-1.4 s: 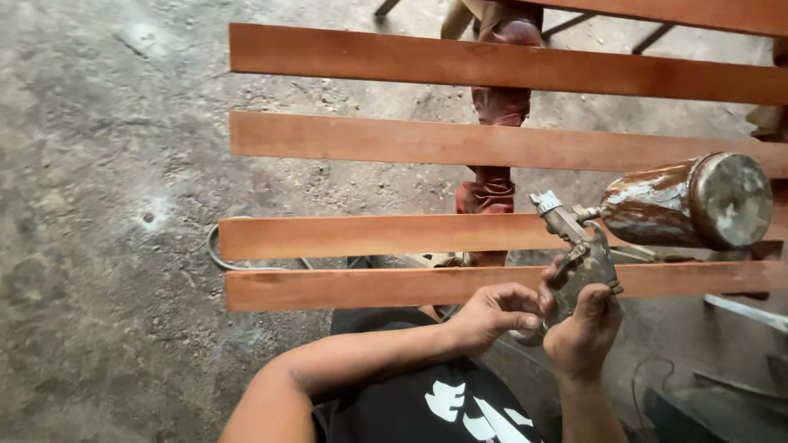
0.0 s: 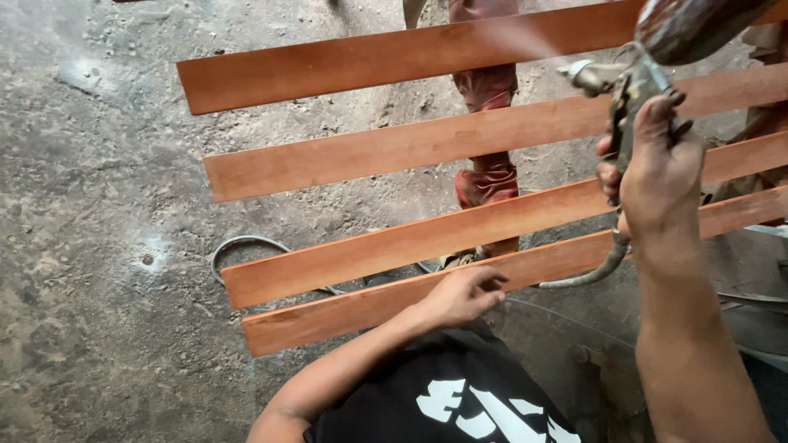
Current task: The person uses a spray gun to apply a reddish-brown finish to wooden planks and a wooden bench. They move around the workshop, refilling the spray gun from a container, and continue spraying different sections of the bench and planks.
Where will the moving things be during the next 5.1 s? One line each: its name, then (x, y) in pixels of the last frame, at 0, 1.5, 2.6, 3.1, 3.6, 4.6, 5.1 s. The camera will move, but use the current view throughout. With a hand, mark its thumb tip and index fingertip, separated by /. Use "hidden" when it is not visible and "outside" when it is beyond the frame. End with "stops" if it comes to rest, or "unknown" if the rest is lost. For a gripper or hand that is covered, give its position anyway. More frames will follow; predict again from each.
metal spray gun with paint cup: (646, 68) (318, 164) (497, 127) (503, 120) outside outside (703, 87)
grey air hose: (579, 279) (443, 308) (497, 310) (515, 304) (611, 298) (678, 277) (602, 263)
left hand: (498, 298)/(502, 280) (449, 298)/(456, 300) (452, 308)/(470, 292) (514, 324)/(508, 315) (539, 320)/(540, 298) (615, 297)/(605, 285) (574, 299)/(563, 284)
right hand: (663, 101)/(622, 132) (333, 222)/(341, 217) (497, 186)/(483, 182) (512, 181)/(493, 183) outside outside (718, 129)/(665, 136)

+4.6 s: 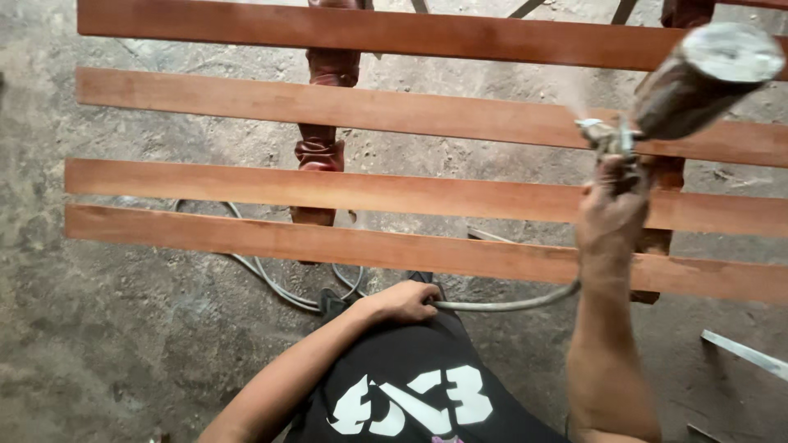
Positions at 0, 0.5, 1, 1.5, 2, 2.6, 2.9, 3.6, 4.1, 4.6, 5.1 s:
metal spray gun with paint cup: (640, 123) (416, 62) (650, 74) outside (715, 137) outside outside (598, 274) (416, 318) (249, 354) (204, 342)
grey air hose: (492, 306) (427, 271) (515, 290) (573, 305) (537, 320) (652, 314) (684, 338) (350, 279) stops
left hand: (432, 312)/(436, 302) (395, 302)/(398, 288) (464, 316)/(469, 297) (508, 327)/(524, 300) (484, 331)/(488, 314) (569, 334)/(584, 304) (621, 340)/(621, 314) (638, 371)/(651, 361) (406, 440)/(384, 432) (324, 394)/(327, 365) (305, 369)/(313, 357)
right hand: (611, 156)/(603, 169) (423, 103)/(415, 117) (653, 97)/(628, 117) outside (703, 176)/(672, 182) outside outside (598, 337)/(595, 334) (446, 376)/(429, 355) outside/(262, 408) outside/(223, 414)

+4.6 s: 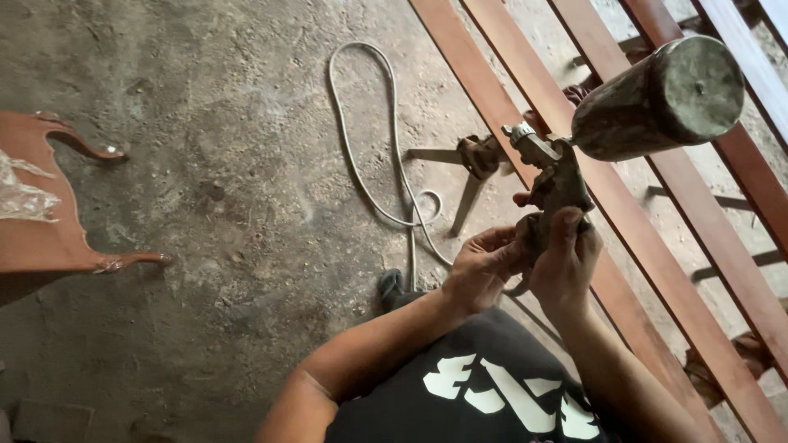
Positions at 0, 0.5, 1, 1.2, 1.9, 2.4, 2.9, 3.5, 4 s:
metal spray gun with paint cup: (585, 154) (553, 114) (685, 38) (696, 14) outside (594, 51) (724, 284) outside outside
grey air hose: (406, 224) (406, 224) (471, 238) (420, 214) (350, 171) (374, 208) (429, 280) (492, 394) outside
long wooden plank: (689, 197) (689, 197) (689, 197) (689, 197) (689, 197) (689, 197) (689, 197) (689, 197) (746, 264)
left hand: (511, 246)/(528, 232) (494, 219)/(505, 218) (484, 236)/(486, 208) (405, 190)/(402, 188) (346, 68)/(342, 50) (376, 85)/(380, 73) (491, 201)/(496, 194) (625, 398)/(626, 390) (738, 297)/(781, 271)
right hand: (578, 208)/(527, 197) (536, 168)/(496, 169) (674, 88)/(621, 94) (678, 49)/(638, 66) outside (556, 67)/(550, 85) (678, 280)/(660, 292) outside outside

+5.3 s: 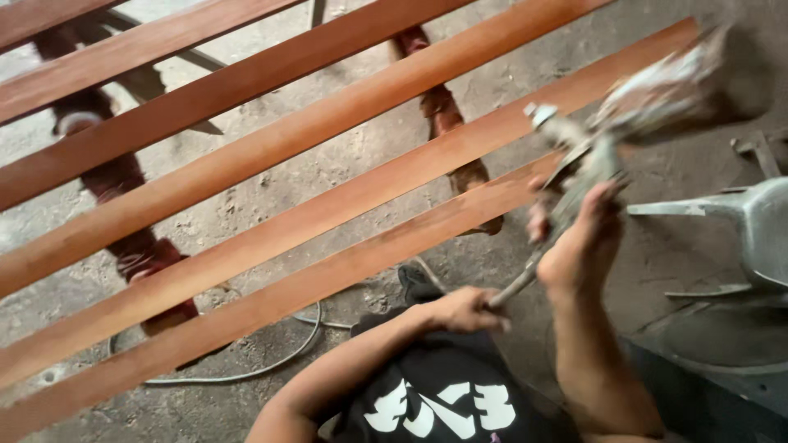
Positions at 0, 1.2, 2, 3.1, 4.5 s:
metal spray gun with paint cup: (609, 141) (626, 75) outside outside (365, 89)
grey air hose: (511, 290) (492, 287) (499, 247) outside (292, 356)
left hand: (502, 325)/(506, 299) (443, 307)/(433, 298) (457, 274)/(449, 265) outside (244, 366)/(239, 353)
right hand: (614, 188)/(573, 173) (606, 113)/(606, 122) (695, 4)/(682, 22) outside/(13, 291) (371, 107)/(387, 137)

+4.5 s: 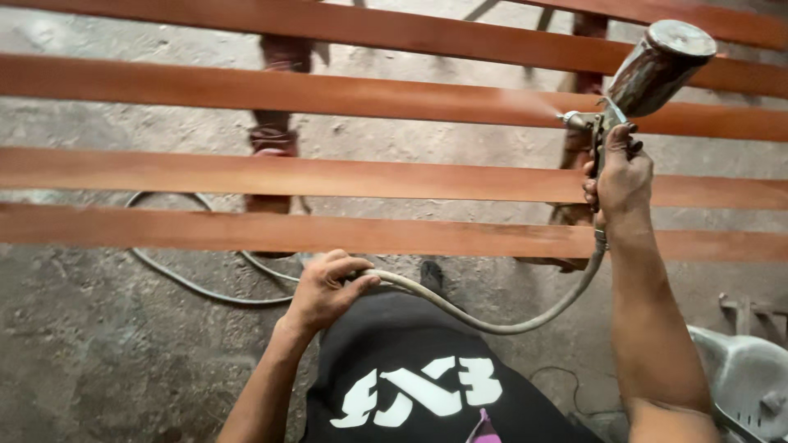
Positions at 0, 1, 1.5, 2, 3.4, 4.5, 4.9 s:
metal spray gun with paint cup: (622, 105) outside (769, 137) (518, 100) (167, 263) outside (179, 162)
grey air hose: (425, 293) (667, 270) (563, 277) (360, 296) (279, 335) (74, 418) (131, 389)
left hand: (375, 281)/(371, 267) (604, 294)/(609, 271) (516, 271)/(507, 252) (308, 301)/(298, 284) (221, 306)/(205, 283) outside (73, 341)/(63, 331)
right hand: (626, 121)/(599, 151) outside (760, 151)/(730, 184) (516, 119)/(507, 139) (250, 288)/(223, 269) outside/(24, 166) (178, 180)/(206, 196)

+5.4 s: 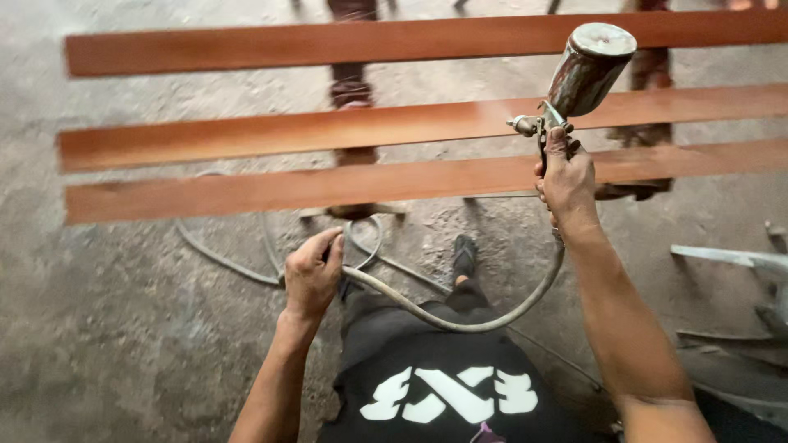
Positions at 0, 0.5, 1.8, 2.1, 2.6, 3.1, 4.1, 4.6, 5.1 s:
metal spray gun with paint cup: (564, 108) (771, 108) outside (661, 120) (279, 114) (63, 154) (621, 140) outside outside
grey air hose: (388, 292) (570, 262) (636, 238) (507, 250) (295, 350) (266, 372) (494, 277) (600, 260) (685, 228)
left hand: (340, 237)/(336, 227) (537, 216)/(529, 210) (596, 227)/(584, 214) (472, 247)/(457, 231) (263, 368)/(243, 357) (247, 396)/(226, 388) (464, 266)/(453, 247) (564, 247)/(556, 230) (634, 235)/(634, 216)
right hand: (559, 125)/(545, 159) (756, 127)/(730, 157) outside (650, 151)/(637, 175) (288, 130)/(294, 148) (50, 145)/(82, 168) (608, 167)/(598, 191) (782, 159)/(762, 177) outside

